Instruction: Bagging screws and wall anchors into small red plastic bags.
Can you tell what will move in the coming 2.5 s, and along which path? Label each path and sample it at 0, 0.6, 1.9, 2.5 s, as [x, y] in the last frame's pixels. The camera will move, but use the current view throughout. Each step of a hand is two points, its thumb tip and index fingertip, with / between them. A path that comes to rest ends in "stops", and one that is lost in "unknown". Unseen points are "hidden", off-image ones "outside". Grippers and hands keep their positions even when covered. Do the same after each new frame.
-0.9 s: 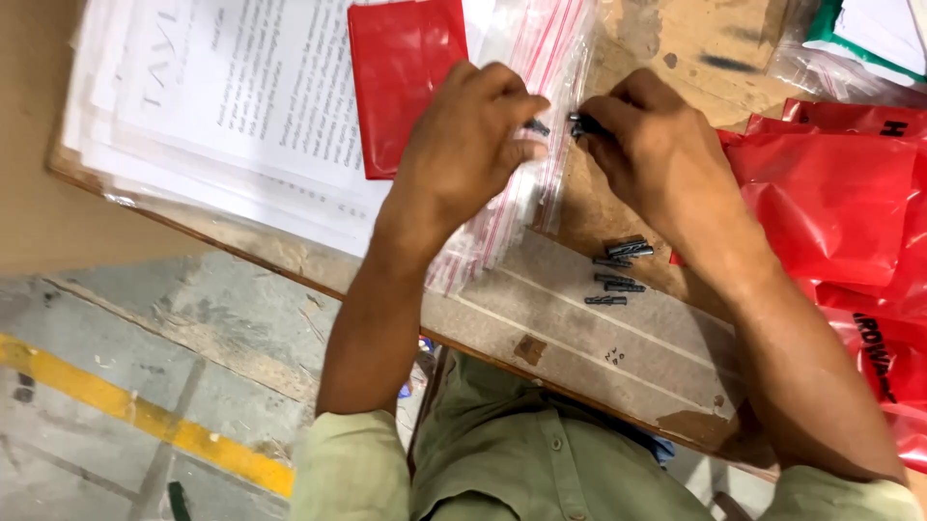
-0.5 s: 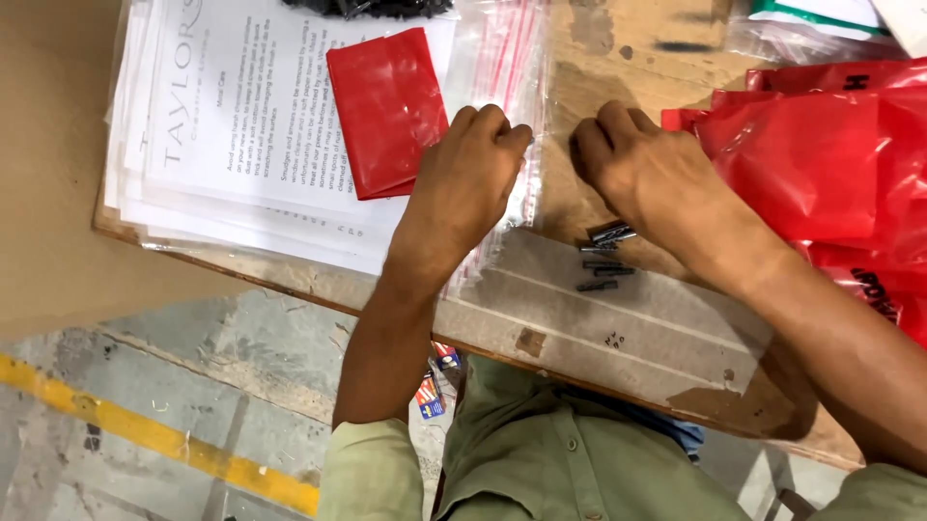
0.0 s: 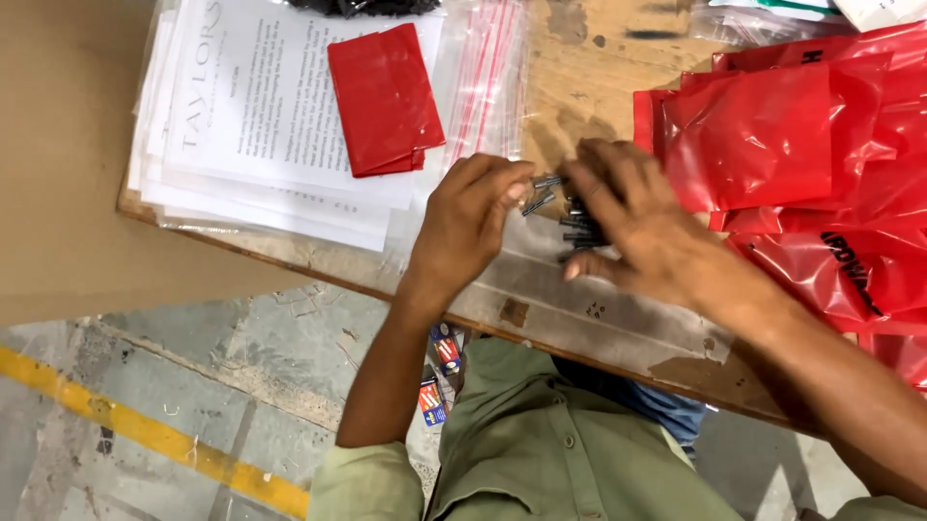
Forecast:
left hand: [524, 193]/[537, 172] [509, 240]/[510, 219] [507, 235]/[506, 211] [512, 224]/[512, 199]
right hand: [572, 266]/[567, 170] [533, 198]/[543, 184] outside outside

